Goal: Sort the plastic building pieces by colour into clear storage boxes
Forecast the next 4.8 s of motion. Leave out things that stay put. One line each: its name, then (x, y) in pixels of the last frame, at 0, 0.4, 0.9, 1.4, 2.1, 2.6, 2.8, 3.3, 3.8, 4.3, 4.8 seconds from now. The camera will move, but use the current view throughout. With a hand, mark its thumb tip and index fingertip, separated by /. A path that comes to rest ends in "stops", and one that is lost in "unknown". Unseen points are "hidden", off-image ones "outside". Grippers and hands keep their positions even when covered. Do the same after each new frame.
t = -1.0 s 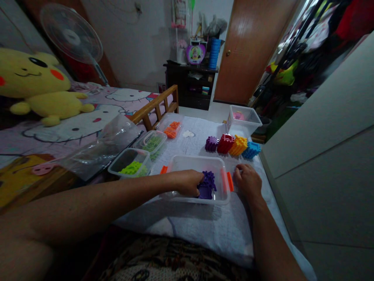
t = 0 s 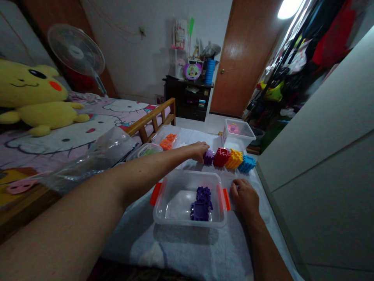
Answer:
stack of purple building pieces: (209, 155) (211, 155) (209, 152) (209, 152) (210, 146) (189, 196) (189, 198) (190, 199) (189, 198) stops
left hand: (201, 164)/(208, 151) (206, 165)/(210, 156) (206, 160)/(208, 152) (205, 161)/(207, 153) (207, 156)/(209, 146) (181, 202)/(187, 194) (183, 201)/(187, 194) (185, 202)/(189, 194) (184, 198)/(185, 194) (188, 193)/(188, 189) (188, 194)/(189, 194)

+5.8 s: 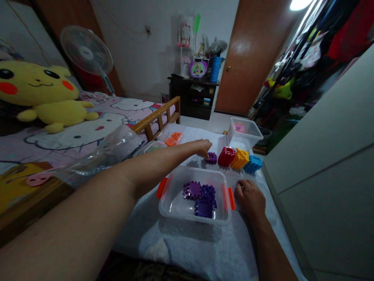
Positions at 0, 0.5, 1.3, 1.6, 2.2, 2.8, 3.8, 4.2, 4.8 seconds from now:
stack of purple building pieces: (212, 158) (215, 158) (201, 177) (185, 201) (186, 204) stops
left hand: (208, 160)/(211, 151) (202, 184)/(205, 175) (194, 186)/(201, 174) (179, 211)/(186, 197) (175, 215)/(193, 196) (186, 203)/(188, 199) (180, 206)/(186, 210) unknown

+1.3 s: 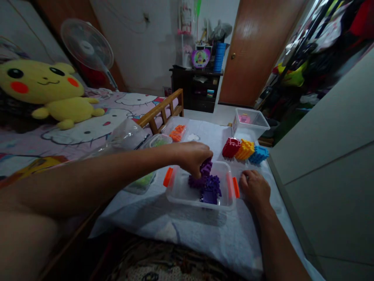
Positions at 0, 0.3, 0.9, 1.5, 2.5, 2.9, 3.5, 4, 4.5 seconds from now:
stack of purple building pieces: (205, 167) (191, 190) (191, 193) stops
left hand: (198, 176)/(205, 164) (186, 198)/(191, 186) (182, 202)/(198, 185) (192, 191)/(194, 188) (186, 194)/(192, 197) unknown

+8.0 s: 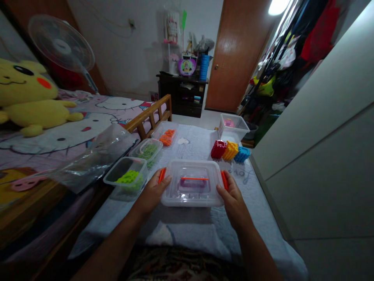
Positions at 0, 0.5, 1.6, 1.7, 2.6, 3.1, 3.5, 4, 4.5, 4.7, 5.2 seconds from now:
clear box with orange latches: (193, 189) (192, 189) (193, 189) (192, 189) (187, 160) (188, 137) (190, 134) stops
clear lid with orange handle: (193, 183) (192, 182) (193, 182) (192, 183) (187, 151) (189, 129) (191, 126) stops
left hand: (172, 174)/(172, 168) (172, 177)/(170, 168) (169, 173)/(169, 172) (169, 173)/(169, 172) (174, 161)/(171, 158) (187, 137)/(183, 141) (189, 136)/(187, 138) (187, 134)/(185, 135) (194, 139)/(192, 140) (214, 132)/(212, 128) (231, 132)/(230, 128)
right hand: (218, 184)/(224, 170) (214, 186)/(218, 169) (228, 183)/(226, 174) (227, 185)/(221, 180) (208, 159)/(211, 155) (194, 142)/(197, 140) (198, 140)/(200, 137) (194, 140)/(197, 134) (230, 131)/(227, 126) (238, 133)/(234, 127) (236, 133)/(233, 130)

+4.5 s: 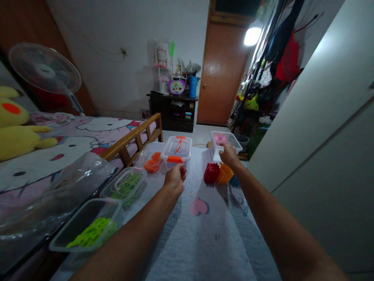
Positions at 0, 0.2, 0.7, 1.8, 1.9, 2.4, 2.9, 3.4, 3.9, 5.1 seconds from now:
large clear plastic box: (225, 147) (225, 145) (226, 143) (205, 215) (201, 221) (192, 220) (198, 226) stops
left hand: (183, 164)/(181, 166) (205, 156)/(202, 151) (223, 152)/(222, 148) (158, 220)/(171, 222) (153, 220)/(165, 223) (157, 202)/(160, 188) (168, 215)/(169, 198) (172, 221)/(169, 197) (168, 211)/(165, 191) (212, 181)/(211, 167)
right hand: (222, 151)/(219, 145) (230, 152)/(225, 146) (229, 152)/(225, 149) (244, 183)/(234, 178) (234, 194)/(228, 189) (225, 216)/(225, 197) (229, 219)/(227, 200) (228, 198)/(222, 190) unknown

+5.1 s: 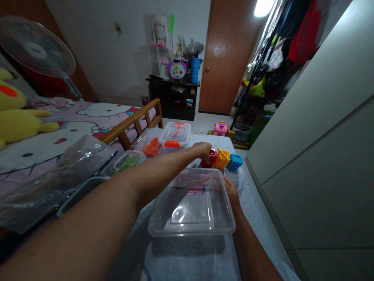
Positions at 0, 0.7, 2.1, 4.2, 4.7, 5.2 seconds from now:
stack of red building pieces: (211, 154) (211, 155) (208, 188) (202, 197) stops
left hand: (209, 165)/(209, 153) (209, 165)/(209, 155) (204, 203)/(206, 186) (201, 213)/(203, 206) unknown
right hand: (220, 177)/(215, 180) (219, 178)/(214, 179) (218, 180)/(214, 179) (208, 191)/(204, 187) stops

